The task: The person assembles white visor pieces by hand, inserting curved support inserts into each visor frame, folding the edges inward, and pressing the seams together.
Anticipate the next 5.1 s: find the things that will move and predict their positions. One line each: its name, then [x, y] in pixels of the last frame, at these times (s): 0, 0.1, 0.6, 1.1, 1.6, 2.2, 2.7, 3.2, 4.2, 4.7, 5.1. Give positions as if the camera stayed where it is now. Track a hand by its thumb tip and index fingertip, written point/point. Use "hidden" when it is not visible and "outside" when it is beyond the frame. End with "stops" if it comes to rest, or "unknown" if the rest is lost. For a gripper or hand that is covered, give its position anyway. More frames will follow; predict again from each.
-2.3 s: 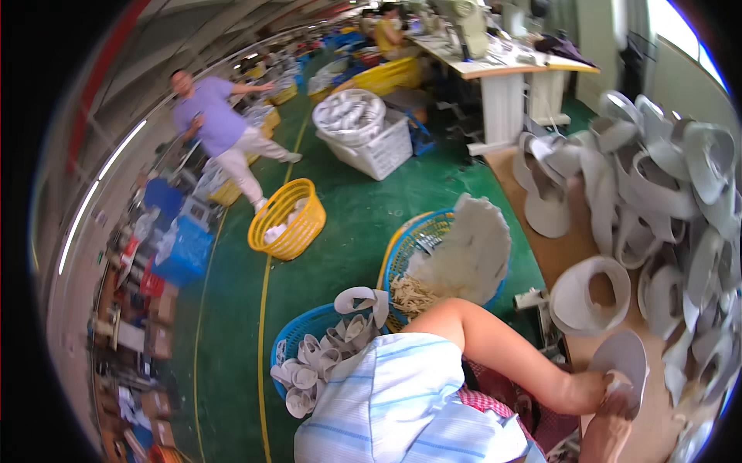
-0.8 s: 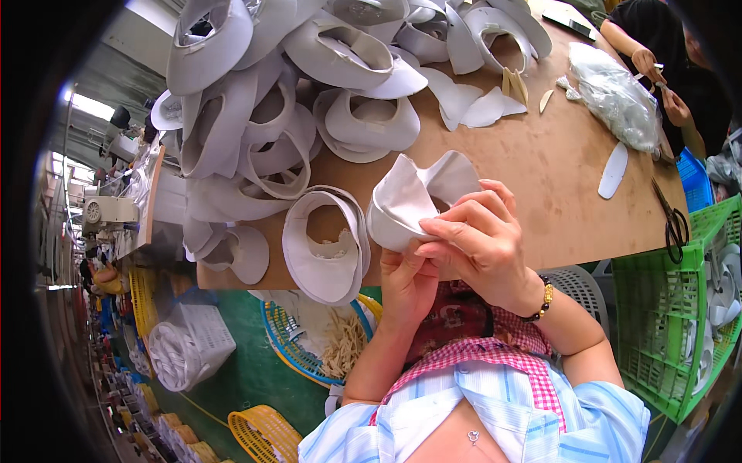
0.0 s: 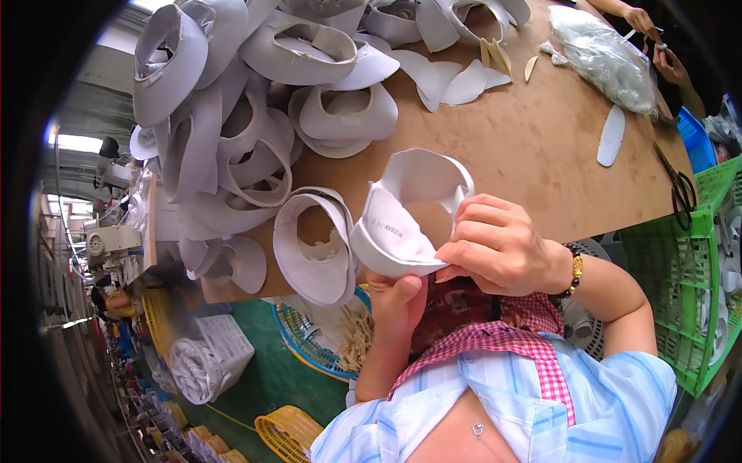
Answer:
white visor with beaded bow: [412, 213] [412, 218] [419, 232] [416, 241] [433, 232] [435, 241] [435, 243] [429, 250] [457, 206] [434, 201] [457, 207]
left hand: [401, 286]/[400, 238] [400, 286]/[402, 243] [424, 283]/[417, 245] [427, 293]/[421, 254] [439, 305]/[430, 260] [446, 304]/[430, 260] [427, 304]/[424, 264] [429, 295]/[423, 253] [440, 224]/[434, 210] [431, 217]/[417, 182] [437, 217]/[390, 167]
right hand: [442, 270]/[449, 252] [448, 273]/[456, 256] [434, 247]/[441, 237] [452, 296]/[452, 276] [483, 292]/[476, 274] [454, 273]/[458, 260] [464, 302]/[462, 287] [459, 300]/[464, 288] [454, 155]/[459, 155] [462, 199]/[456, 183] [470, 235]/[477, 231]

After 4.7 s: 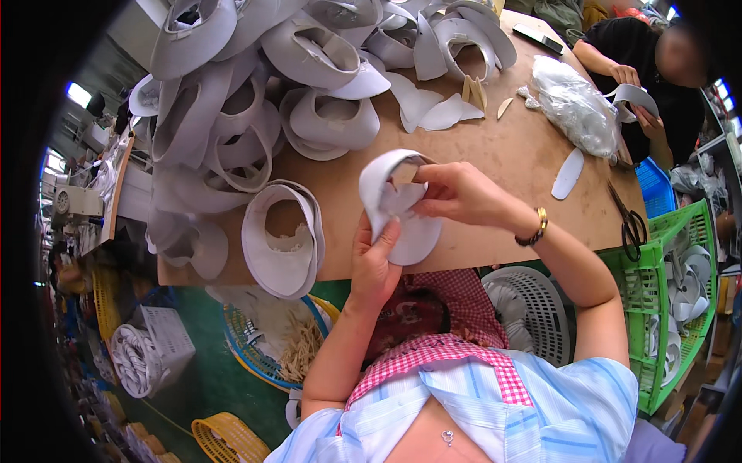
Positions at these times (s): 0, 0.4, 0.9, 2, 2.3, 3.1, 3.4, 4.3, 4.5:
white visor with beaded bow: [400, 208] [421, 216] [419, 209] [419, 215] [418, 215] [414, 215] [426, 210] [426, 211] [421, 213]
left hand: [396, 222]/[388, 189] [403, 220]/[368, 170] [378, 170]/[373, 167] [396, 262]/[411, 237] [395, 269]/[409, 238] [393, 266]/[408, 233] [410, 257]/[423, 228] [379, 241]/[396, 218] [373, 247]/[389, 221]
right hand: [426, 209]/[423, 195] [429, 242]/[436, 240] [449, 216]/[458, 220] [444, 224]/[453, 222] [445, 224]/[458, 220] [455, 220]/[467, 209] [450, 274]/[454, 240] [433, 254]/[425, 231] [425, 263]/[419, 243]

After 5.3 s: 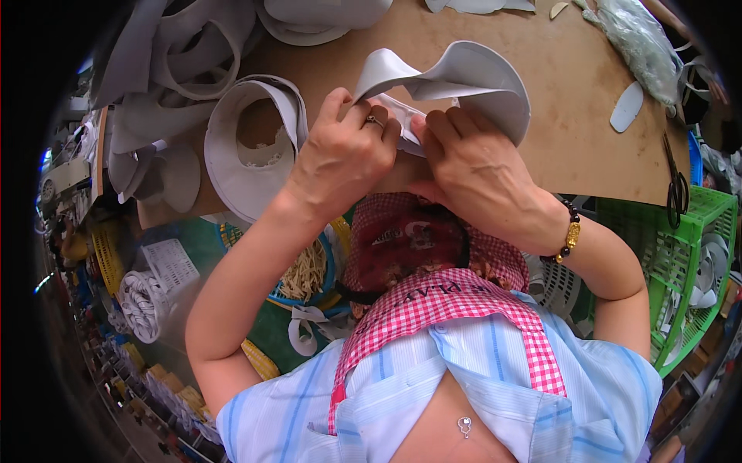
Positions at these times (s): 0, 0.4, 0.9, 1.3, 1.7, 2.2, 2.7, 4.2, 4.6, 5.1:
white visor with beaded bow: [444, 93] [442, 103] [453, 93] [446, 98] [437, 78] [445, 103] [435, 92] [444, 114] [409, 130] [414, 129]
left hand: [377, 137]/[380, 118] [387, 155]/[393, 132] [389, 154]/[386, 139] [392, 152]/[397, 120] [375, 143]/[382, 107] [368, 152]/[385, 116] [359, 151]/[382, 125] [420, 181]/[425, 163] [395, 190]/[399, 162] [406, 187]/[402, 168]
right hand: [428, 175]/[427, 130] [433, 145]/[425, 126] [447, 131]/[437, 112] [444, 156]/[422, 122] [440, 152]/[417, 112] [437, 213]/[426, 142] [432, 194]/[423, 132] [456, 163]/[462, 122] [453, 147]/[443, 126] [450, 152]/[436, 132]

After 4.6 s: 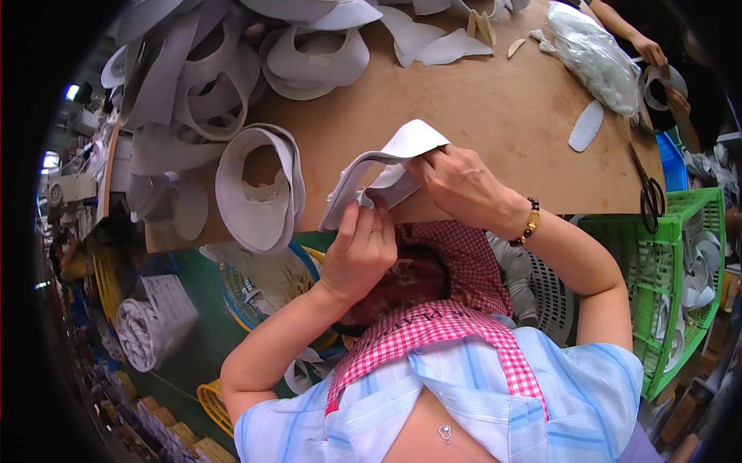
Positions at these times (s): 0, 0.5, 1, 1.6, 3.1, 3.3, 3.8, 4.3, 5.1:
white visor with beaded bow: [385, 171] [389, 171] [394, 183] [380, 177] [365, 159] [368, 157] [375, 168] [390, 136] [402, 134]
left hand: [375, 224]/[377, 199] [385, 222]/[381, 205] [393, 224]/[386, 211] [371, 213]/[362, 191] [361, 216]/[362, 180] [354, 214]/[359, 179] [341, 238]/[350, 204] [364, 172]/[359, 156] [366, 142]/[395, 151]
right hand: [424, 184]/[414, 166] [420, 189]/[407, 172] [431, 197]/[409, 175] [419, 201]/[416, 184] [394, 217]/[386, 187] [394, 216]/[391, 196] [400, 255]/[371, 198] [440, 205]/[438, 172] [428, 196]/[418, 202]

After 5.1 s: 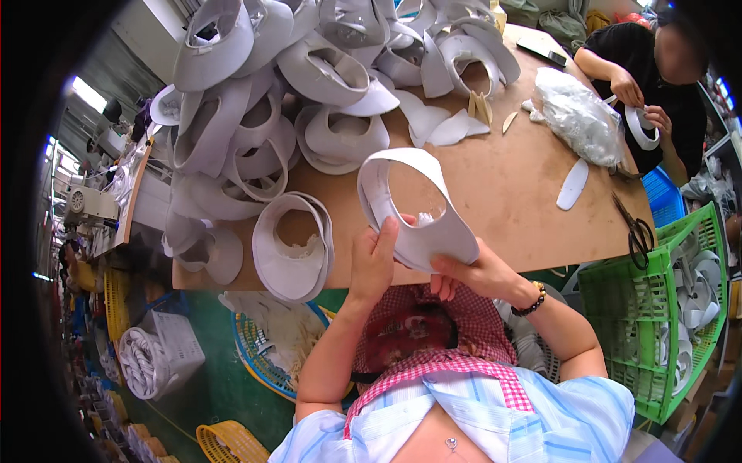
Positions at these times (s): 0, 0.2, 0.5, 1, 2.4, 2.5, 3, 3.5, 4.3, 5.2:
white visor with beaded bow: [417, 211] [432, 212] [433, 227] [401, 225] [422, 235] [423, 236] [426, 237] [493, 228] [490, 215] [431, 227]
left hand: [389, 217]/[411, 224] [405, 218]/[418, 224] [402, 210]/[413, 212] [390, 232]/[393, 206] [427, 269]/[430, 259] [428, 270]/[430, 260] [420, 272]/[428, 254] [433, 258]/[440, 243] [452, 246]/[462, 238] [391, 243]/[396, 230]
right hand: [438, 261]/[430, 266] [465, 251]/[455, 231] [465, 214]/[451, 219] [423, 260]/[432, 253] [461, 269]/[457, 256] [461, 266]/[456, 254] [457, 260]/[448, 245] [487, 251]/[478, 226] [513, 262]/[502, 239] [460, 256]/[444, 238]

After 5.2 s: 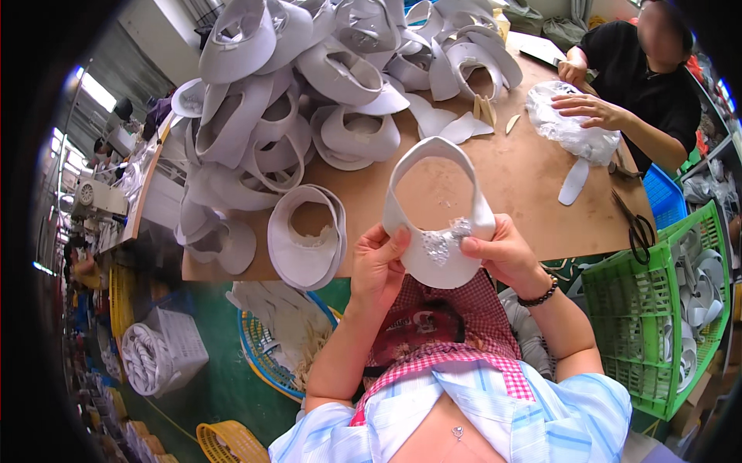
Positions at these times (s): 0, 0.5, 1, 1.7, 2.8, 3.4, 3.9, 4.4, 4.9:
white visor with beaded bow: [438, 215] [315, 222] [315, 229] [306, 234] stops
plain white visor: [238, 41] [238, 41] [238, 41] [241, 31] [296, 86] [418, 176] [438, 232] [433, 221] [424, 210]
plain white visor: hidden hidden hidden hidden [399, 140] [482, 207] [559, 181] stops
curved white support insert: [431, 118] [431, 118] [431, 118] [431, 118] [431, 118] [431, 118] [431, 118] [429, 126] [452, 107]
left hand: [400, 232]/[406, 221] [283, 244]/[300, 234] [288, 210]/[274, 196] [249, 66]/[231, 42] [297, 96]/[289, 99] [424, 204]/[426, 168] [451, 218]/[446, 205] [439, 150]/[431, 153] [442, 148]/[429, 157]
right hand: [465, 243]/[450, 227] [332, 278]/[331, 266] [334, 210]/[345, 174] [282, 57]/[278, 29] [402, 121]/[390, 109] [493, 189]/[486, 181] [588, 199]/[592, 188] [421, 118]/[430, 112] [466, 104]/[458, 107]

